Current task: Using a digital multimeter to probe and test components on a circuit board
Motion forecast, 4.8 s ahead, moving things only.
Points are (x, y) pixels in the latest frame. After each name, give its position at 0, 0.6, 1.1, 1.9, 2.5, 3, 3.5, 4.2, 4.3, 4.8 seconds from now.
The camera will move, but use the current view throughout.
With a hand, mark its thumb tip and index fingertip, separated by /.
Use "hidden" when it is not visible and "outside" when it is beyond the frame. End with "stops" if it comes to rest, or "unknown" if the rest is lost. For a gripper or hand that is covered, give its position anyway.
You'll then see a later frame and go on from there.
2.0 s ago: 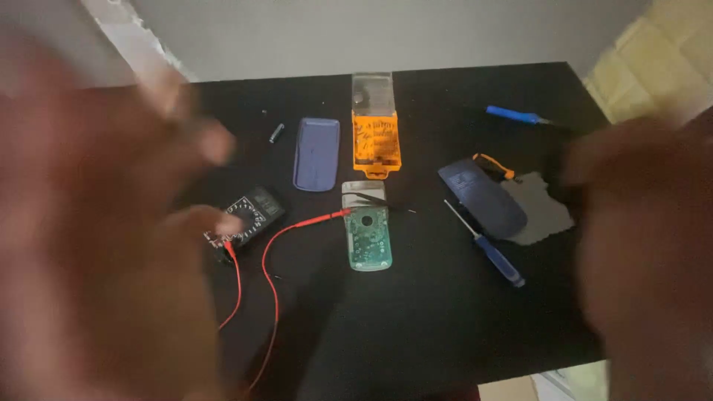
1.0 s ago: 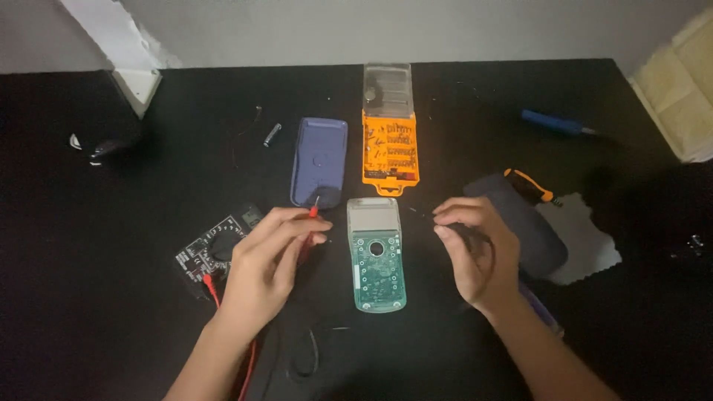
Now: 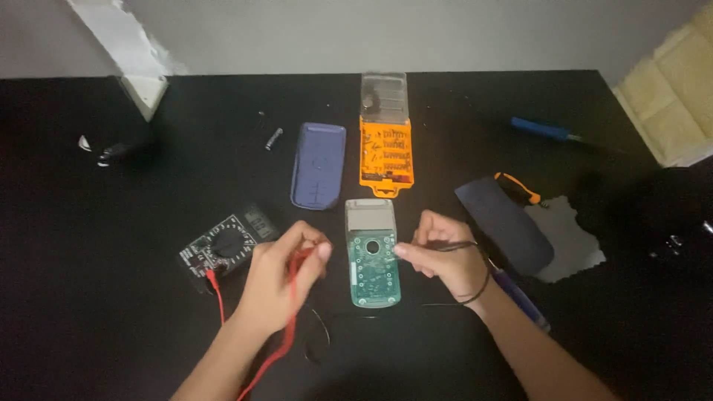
red multimeter probe: (301, 257) (322, 260) (322, 267) (329, 268) (330, 269) (329, 270) (331, 273) (334, 279) stops
black multimeter probe: (437, 248) (428, 258) (422, 261) (427, 258) (428, 258) (428, 259) (427, 260) (427, 262) (426, 263) (416, 275)
left hand: (326, 246)/(323, 260) (332, 240)/(339, 275) (346, 251)/(341, 281) (357, 259)/(337, 285) (356, 259)/(334, 284) (356, 260)/(336, 284) (359, 263)/(347, 290) (365, 270)/(351, 295) stops
right hand: (399, 251)/(421, 255) (403, 249)/(429, 266) (393, 246)/(419, 269) (392, 246)/(421, 271) (391, 247)/(420, 272) (393, 246)/(420, 270) (394, 245)/(420, 271) (393, 248)/(418, 274) (393, 248)/(419, 275) (379, 266)/(405, 283)

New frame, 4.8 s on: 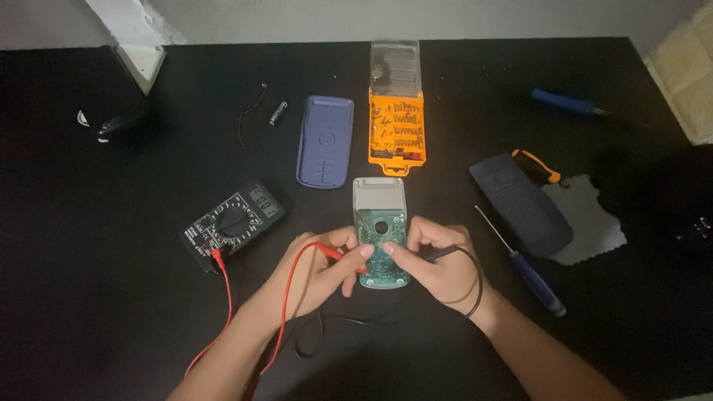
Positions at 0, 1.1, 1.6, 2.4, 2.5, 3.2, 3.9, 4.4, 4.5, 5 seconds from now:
right hand: (388, 245)/(415, 263) (392, 241)/(418, 263) (393, 239)/(419, 262) (397, 239)/(422, 262) (397, 239)/(423, 262) (403, 238)/(427, 261) (404, 238)/(428, 260) (409, 239)/(432, 259) stops

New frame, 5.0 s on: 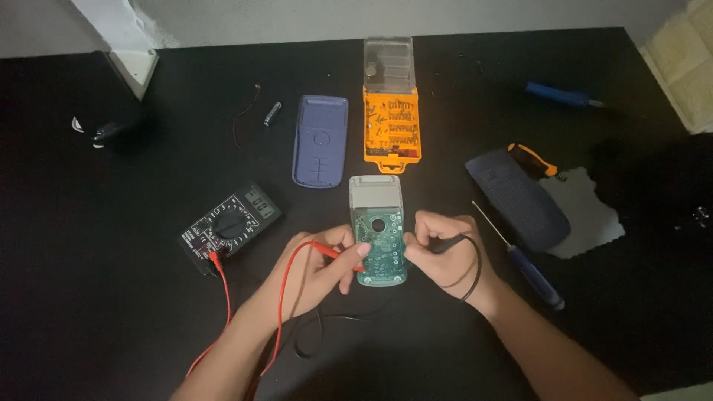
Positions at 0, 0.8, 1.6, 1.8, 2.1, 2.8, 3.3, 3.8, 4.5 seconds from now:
red multimeter probe: (338, 256) (337, 257) (332, 253) (332, 252) (330, 250) (328, 250) (328, 250) (329, 249) (323, 242)
black multimeter probe: (441, 246) (441, 245) (446, 241) (446, 240) (446, 240) (442, 243) (425, 251) stops
left hand: (368, 247)/(354, 272) (369, 248)/(356, 272) (361, 238)/(350, 266) (360, 238)/(351, 265) (356, 235)/(347, 263) (356, 235)/(345, 264) (356, 235)/(345, 265) (357, 236)/(347, 264) (347, 223)/(343, 253)
right hand: (407, 235)/(430, 254) (409, 236)/(433, 254) (414, 228)/(436, 249) (414, 230)/(436, 249) (414, 228)/(437, 248) (400, 230)/(418, 250) (381, 244)/(399, 259) (382, 242)/(399, 258) (388, 236)/(402, 253)

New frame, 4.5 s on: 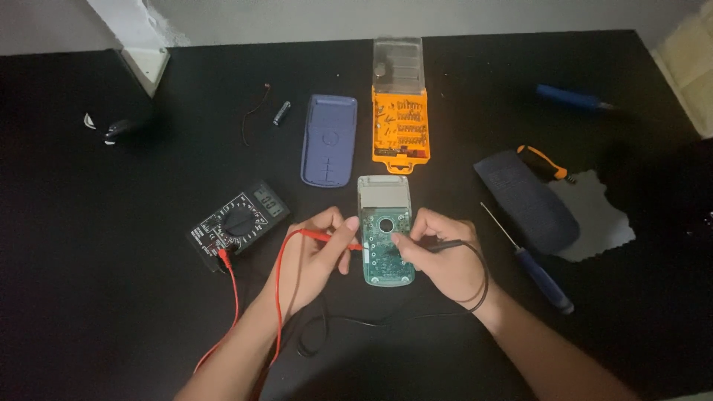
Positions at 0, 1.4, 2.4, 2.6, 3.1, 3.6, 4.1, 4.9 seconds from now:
right hand: (397, 235)/(411, 252) (394, 239)/(407, 252) (390, 236)/(407, 246) (389, 236)/(407, 247) (387, 241)/(399, 243) (385, 240)/(398, 241) stops

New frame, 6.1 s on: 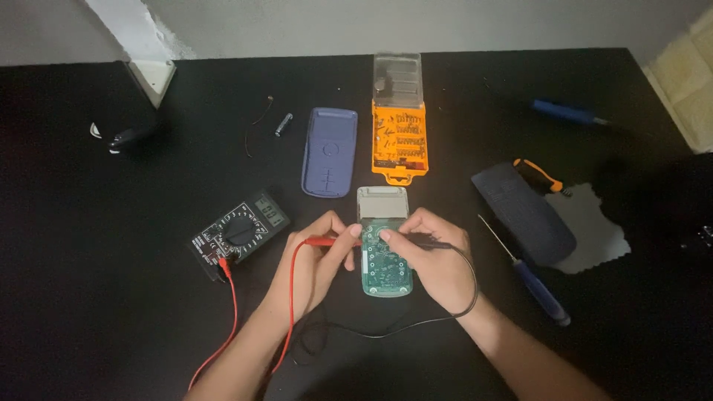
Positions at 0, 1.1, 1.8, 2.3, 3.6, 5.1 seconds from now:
left hand: (361, 228)/(356, 248) (345, 201)/(358, 239) (349, 210)/(343, 239) (356, 210)/(345, 240) (359, 215)/(351, 239) (361, 219)/(353, 242)
right hand: (385, 234)/(395, 242) (389, 221)/(403, 236) (397, 218)/(409, 236) (389, 222)/(400, 237) stops

